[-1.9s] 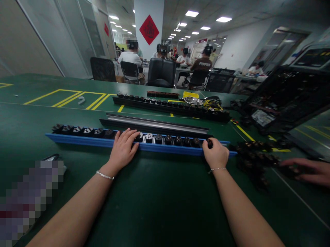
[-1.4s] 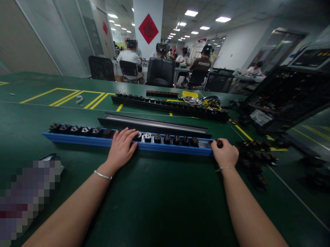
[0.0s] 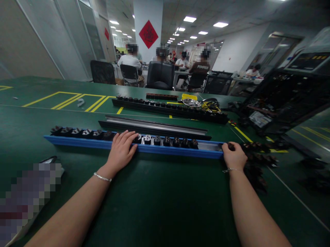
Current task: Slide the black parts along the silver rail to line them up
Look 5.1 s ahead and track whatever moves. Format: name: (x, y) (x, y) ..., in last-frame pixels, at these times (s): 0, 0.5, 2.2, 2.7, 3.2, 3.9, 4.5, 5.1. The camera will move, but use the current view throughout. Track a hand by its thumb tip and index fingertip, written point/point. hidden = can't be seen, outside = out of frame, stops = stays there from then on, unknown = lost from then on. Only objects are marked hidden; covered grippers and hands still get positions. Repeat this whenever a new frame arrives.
black plastic socket part: (231, 147) (234, 147) hidden (239, 145) hidden hidden hidden hidden
left hand: (135, 144)/(138, 134) (135, 145)/(138, 134) (135, 145)/(138, 135) (135, 144)/(137, 134) (135, 144)/(138, 134) (141, 150)/(145, 145) (137, 146)/(143, 143) (136, 144)/(141, 141)

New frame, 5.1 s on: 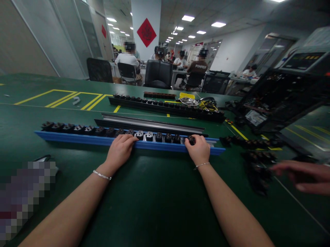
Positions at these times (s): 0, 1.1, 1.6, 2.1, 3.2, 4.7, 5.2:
black plastic socket part: (192, 140) (197, 140) (206, 141) (214, 142) (219, 142) (227, 142) (239, 149)
right hand: (188, 139)/(190, 138) (193, 140)/(196, 139) (202, 140)/(205, 140) (209, 141)/(212, 140) (214, 142)/(217, 140) (221, 143)/(224, 140) (232, 147)/(235, 147)

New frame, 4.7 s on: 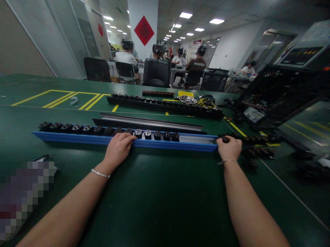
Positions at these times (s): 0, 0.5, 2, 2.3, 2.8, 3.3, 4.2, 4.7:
black plastic socket part: (225, 139) (237, 145) hidden hidden hidden hidden hidden hidden
black plastic socket part: (175, 137) (175, 137) (175, 137) (178, 136) (182, 136) (183, 137) (186, 137) (192, 137)
right hand: (220, 139)/(223, 137) (230, 144)/(234, 143) (199, 132)/(198, 129) (173, 135)/(174, 134) (177, 136)/(178, 135) (179, 136)/(179, 136) (183, 136)/(184, 135) (188, 136)/(189, 135)

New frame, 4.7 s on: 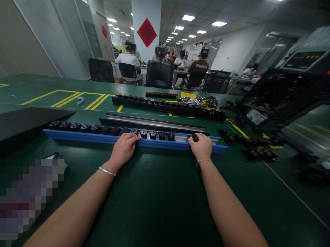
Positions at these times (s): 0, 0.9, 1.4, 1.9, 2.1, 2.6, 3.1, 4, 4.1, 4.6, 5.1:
black plastic socket part: (195, 138) (198, 138) (201, 138) (203, 138) (205, 138) (207, 139) (209, 138) (212, 139) stops
right hand: (192, 137)/(193, 136) (194, 138)/(198, 136) (196, 138)/(200, 137) (200, 138)/(203, 138) (201, 138)/(204, 138) (203, 138)/(206, 138) (203, 138)/(207, 138) (206, 139)/(210, 138) stops

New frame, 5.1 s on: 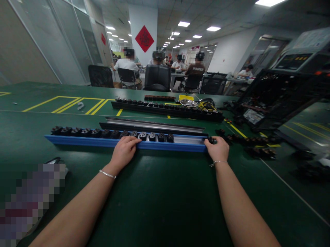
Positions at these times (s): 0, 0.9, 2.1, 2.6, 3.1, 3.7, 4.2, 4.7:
black plastic socket part: (212, 140) (217, 141) (221, 142) (225, 142) (237, 147) (236, 147) (234, 143) (232, 139)
right hand: (207, 140)/(209, 140) (211, 140)/(215, 140) (216, 141)/(219, 139) (220, 141)/(224, 139) (231, 146)/(235, 144) (231, 147)/(237, 145) (229, 144)/(233, 142) (228, 137)/(229, 133)

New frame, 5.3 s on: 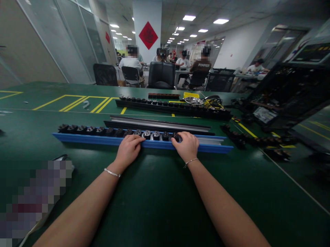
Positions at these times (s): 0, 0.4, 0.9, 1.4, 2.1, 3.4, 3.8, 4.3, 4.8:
black plastic socket part: (177, 137) (178, 138) (180, 138) (180, 137) (181, 137) (187, 137) (189, 138) (192, 138) (193, 138)
right hand: (173, 138)/(176, 136) (174, 138)/(176, 137) (176, 138)/(178, 137) (177, 139)/(179, 137) (178, 139)/(180, 136) (185, 139)/(186, 137) (186, 139)/(188, 139) (189, 139)/(190, 139) (190, 139)/(192, 140)

